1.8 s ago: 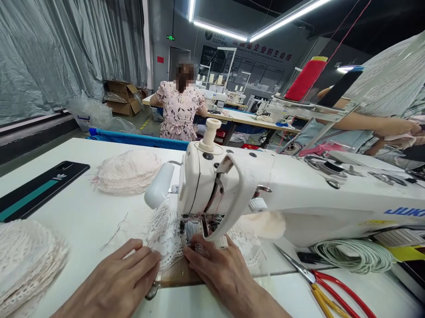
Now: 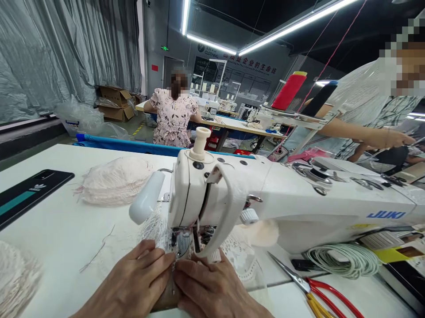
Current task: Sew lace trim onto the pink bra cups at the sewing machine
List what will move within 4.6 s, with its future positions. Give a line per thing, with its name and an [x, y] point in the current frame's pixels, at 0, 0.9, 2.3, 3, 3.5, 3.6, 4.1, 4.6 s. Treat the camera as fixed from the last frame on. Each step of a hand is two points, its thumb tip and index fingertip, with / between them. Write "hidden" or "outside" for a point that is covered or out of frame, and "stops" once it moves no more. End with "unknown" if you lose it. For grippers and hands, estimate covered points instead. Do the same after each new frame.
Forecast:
pale pink lace bra cup piece: [166, 237] [158, 236] hidden hidden hidden hidden [183, 301] [174, 279]
left hand: [167, 271]/[173, 271] [162, 211]/[168, 219] unknown
right hand: [175, 299]/[172, 274] [198, 254]/[203, 254] unknown

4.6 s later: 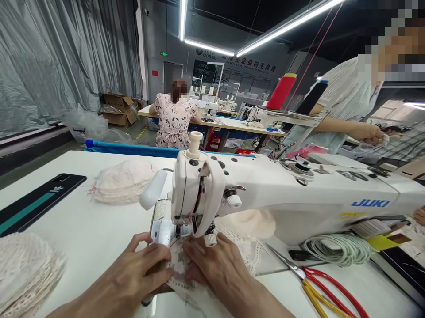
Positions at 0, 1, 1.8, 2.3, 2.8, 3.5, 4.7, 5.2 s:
pale pink lace bra cup piece: [179, 265] [184, 243] [183, 241] [183, 239] [183, 231] hidden hidden hidden
pale pink lace bra cup piece: [244, 250] [244, 250] [244, 250] [244, 250] [244, 250] [244, 250] [223, 253] hidden
left hand: [166, 269]/[176, 272] [173, 253]/[182, 248] [171, 253]/[177, 255] [169, 247]/[176, 250] [161, 243]/[178, 234] unknown
right hand: [185, 269]/[188, 254] [176, 300]/[184, 265] [176, 291]/[182, 266] [177, 285]/[182, 260] [177, 267]/[185, 234] unknown

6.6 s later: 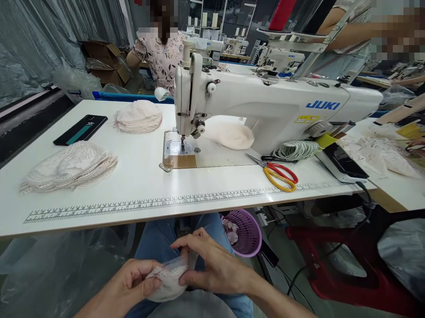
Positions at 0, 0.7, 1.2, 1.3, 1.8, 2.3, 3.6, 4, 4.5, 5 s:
pale pink lace bra cup piece: [166, 281] [164, 285] [169, 300] [171, 294] [173, 304] [168, 299] [174, 292] [175, 295] [174, 298] [171, 297]
pale pink lace bra cup piece: [173, 275] [172, 279] [178, 295] [179, 290] [181, 301] [175, 296] [179, 289] [180, 291] [179, 295] [176, 293]
left hand: [165, 274]/[175, 281] [167, 268]/[161, 289] [174, 294]/[163, 303] [173, 290]/[163, 302] [171, 297]/[170, 305] [175, 294]/[171, 299] [172, 303]/[169, 305] [175, 295]/[172, 304] [169, 308]/[176, 302] [171, 294]/[166, 309]
right hand: [179, 293]/[171, 249] [182, 299]/[177, 266] [185, 311]/[186, 294] outside/[186, 290] [199, 310]/[191, 305] [196, 310]/[192, 298] [189, 299]/[192, 290] [188, 300]/[191, 290] [184, 305]/[189, 296] [183, 307]/[185, 298]

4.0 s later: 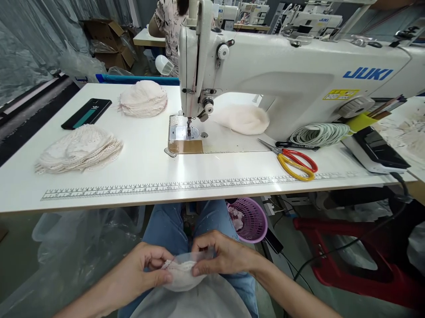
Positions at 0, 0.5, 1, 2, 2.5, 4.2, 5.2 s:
pale pink lace bra cup piece: [181, 273] [179, 275] [177, 274] [175, 281] [172, 280] [182, 178] [178, 175]
pale pink lace bra cup piece: [185, 269] [185, 273] [182, 272] [179, 279] [174, 277] [256, 146] [256, 146]
left hand: [180, 273]/[177, 280] [174, 284]/[181, 279] [177, 272]/[172, 284] [167, 280]/[160, 287] [167, 267]/[161, 277] [167, 189]/[183, 195] [168, 188]/[181, 192]
right hand: [192, 279]/[196, 270] [189, 283]/[194, 274] [187, 284]/[190, 277] [193, 285]/[192, 279] [189, 277]/[191, 273] [191, 180]/[190, 181] [182, 178]/[181, 183]

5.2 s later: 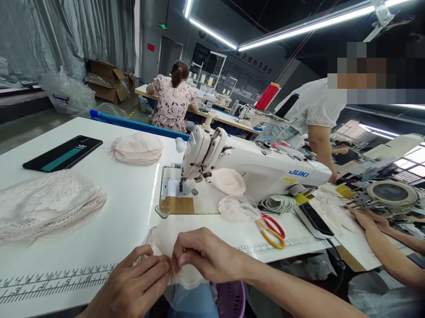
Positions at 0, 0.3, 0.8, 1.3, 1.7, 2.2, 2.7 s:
pale pink lace bra cup piece: [174, 252] [184, 245] [182, 247] [182, 243] [181, 239] stops
left hand: [163, 275]/[173, 276] [164, 271]/[173, 274] [163, 267]/[175, 275] [165, 270]/[175, 273] [167, 267]/[175, 268] [168, 271]/[175, 268] [169, 273]/[175, 269]
right hand: [180, 257]/[179, 266] [221, 218]/[218, 227] [178, 288]/[167, 285] outside/[204, 310] [191, 274]/[179, 266] [192, 271]/[181, 269] [189, 271]/[181, 272]

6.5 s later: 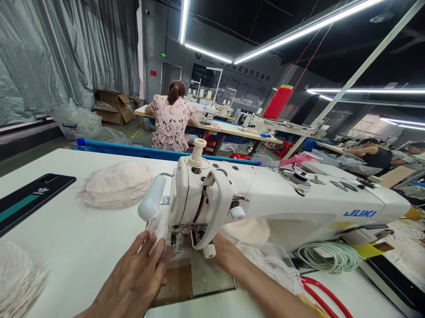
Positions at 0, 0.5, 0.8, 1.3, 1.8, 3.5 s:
left hand: [173, 267]/[172, 252] [169, 270]/[170, 252] [171, 266]/[170, 253] [162, 268]/[169, 266] [156, 281]/[163, 273] unknown

